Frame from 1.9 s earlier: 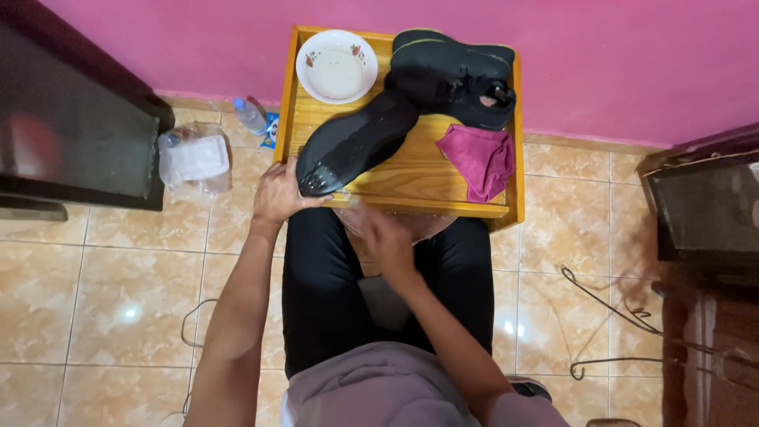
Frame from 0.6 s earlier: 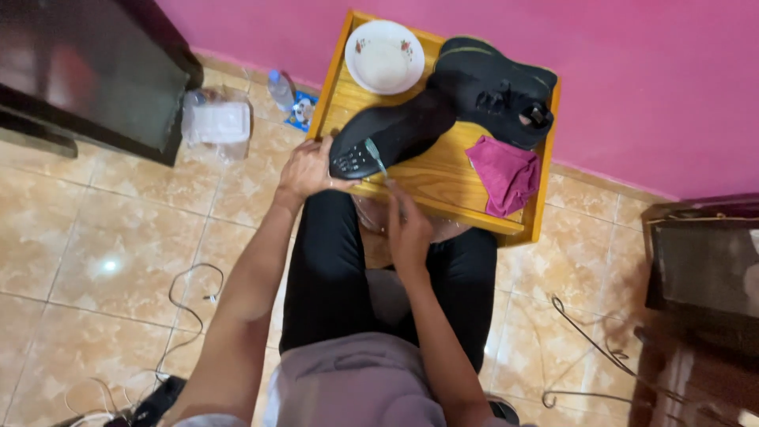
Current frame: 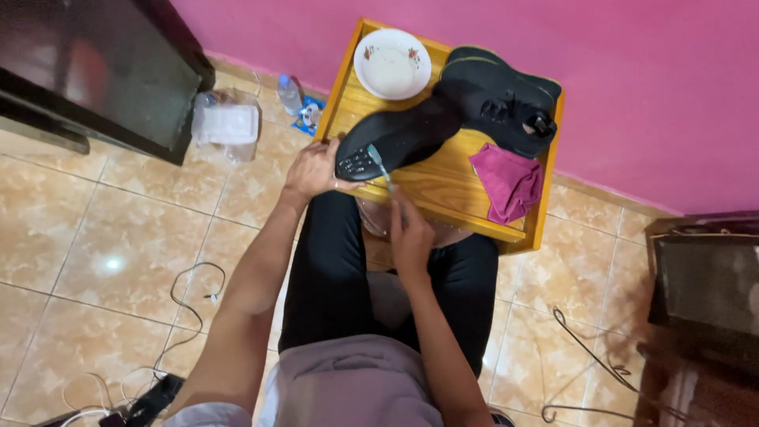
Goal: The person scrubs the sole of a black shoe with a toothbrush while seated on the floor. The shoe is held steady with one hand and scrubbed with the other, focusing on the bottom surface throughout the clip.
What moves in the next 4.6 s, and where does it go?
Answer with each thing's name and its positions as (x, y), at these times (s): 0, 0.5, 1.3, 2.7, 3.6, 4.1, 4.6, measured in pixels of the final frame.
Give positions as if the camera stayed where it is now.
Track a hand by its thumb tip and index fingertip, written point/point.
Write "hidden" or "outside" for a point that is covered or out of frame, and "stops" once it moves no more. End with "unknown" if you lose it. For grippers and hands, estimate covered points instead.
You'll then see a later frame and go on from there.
toothbrush: (383, 170) (374, 198) (388, 195) (370, 207) (383, 195) (373, 206) (458, 155)
right hand: (394, 204)/(396, 189) (378, 212)/(379, 195) (387, 213)/(392, 206) (374, 221)/(376, 200) (387, 219)/(389, 200) (377, 223)/(377, 209) (458, 183)/(461, 173)

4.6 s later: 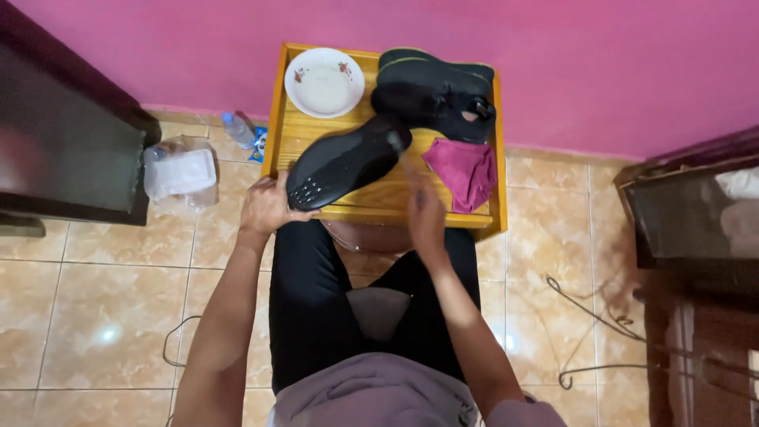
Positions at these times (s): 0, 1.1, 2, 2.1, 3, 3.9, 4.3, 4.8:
toothbrush: (404, 160) (336, 227) (407, 150) (378, 164) (361, 177) (344, 189) (392, 151) (411, 152)
right hand: (410, 187)/(412, 176) (342, 240)/(343, 233) (413, 176)/(413, 169) (384, 189)/(386, 181) (376, 201)/(377, 194) (348, 216)/(351, 207) (404, 179)/(402, 169) (414, 173)/(414, 162)

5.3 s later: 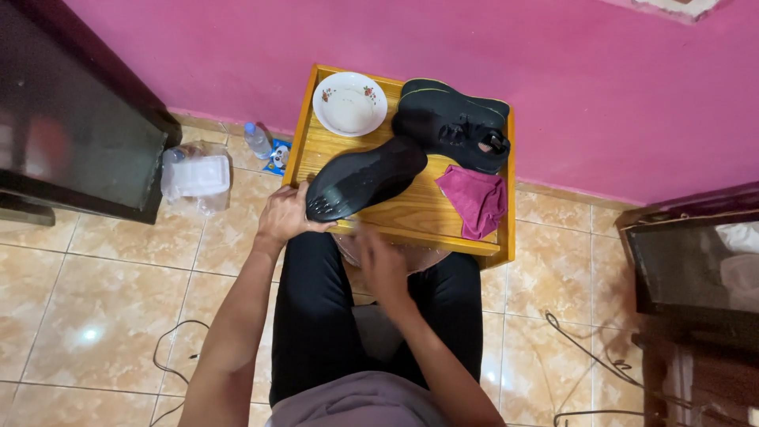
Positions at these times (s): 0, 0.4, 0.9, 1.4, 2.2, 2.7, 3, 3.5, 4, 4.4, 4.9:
toothbrush: (355, 225) (418, 180) (427, 175) (373, 203) (389, 189) (387, 196) (428, 178) (392, 191) (413, 180) (414, 181) (366, 204)
right hand: (358, 241)/(358, 238) (422, 203)/(422, 201) (428, 197)/(428, 196) (377, 235)/(378, 220) (395, 214)/(393, 211) (398, 219)/(398, 227) (431, 199)/(430, 197) (397, 215)/(399, 211) (417, 205)/(417, 202) (417, 203)/(419, 209) (374, 235)/(374, 223)

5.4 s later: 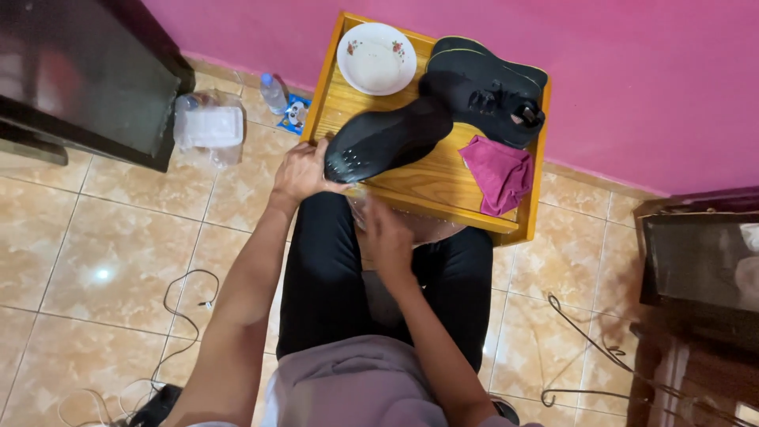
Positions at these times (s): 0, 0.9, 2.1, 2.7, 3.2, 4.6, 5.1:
toothbrush: (361, 199) (361, 198) (453, 154) (461, 148) (460, 147) (396, 158) (366, 200)
right hand: (365, 211)/(367, 195) (367, 215)/(367, 204) (454, 173)/(459, 181) (466, 168)/(466, 178) (464, 169)/(463, 180) (406, 188)/(405, 176) (368, 211)/(369, 211)

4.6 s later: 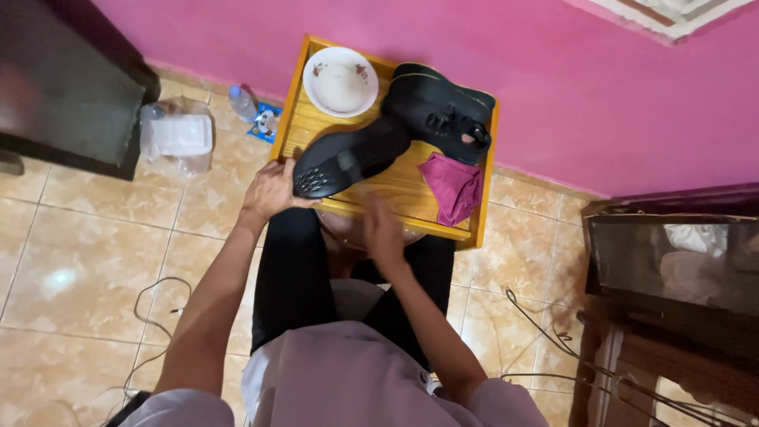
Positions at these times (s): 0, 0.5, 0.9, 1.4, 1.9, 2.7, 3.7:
toothbrush: (358, 180) (331, 219) (343, 205) (397, 164) (398, 164) (338, 212) (321, 216)
right hand: (368, 207)/(367, 196) (333, 229)/(334, 229) (345, 223)/(347, 225) (400, 187)/(400, 182) (403, 190)/(402, 188) (340, 234)/(342, 224) (330, 235)/(326, 222)

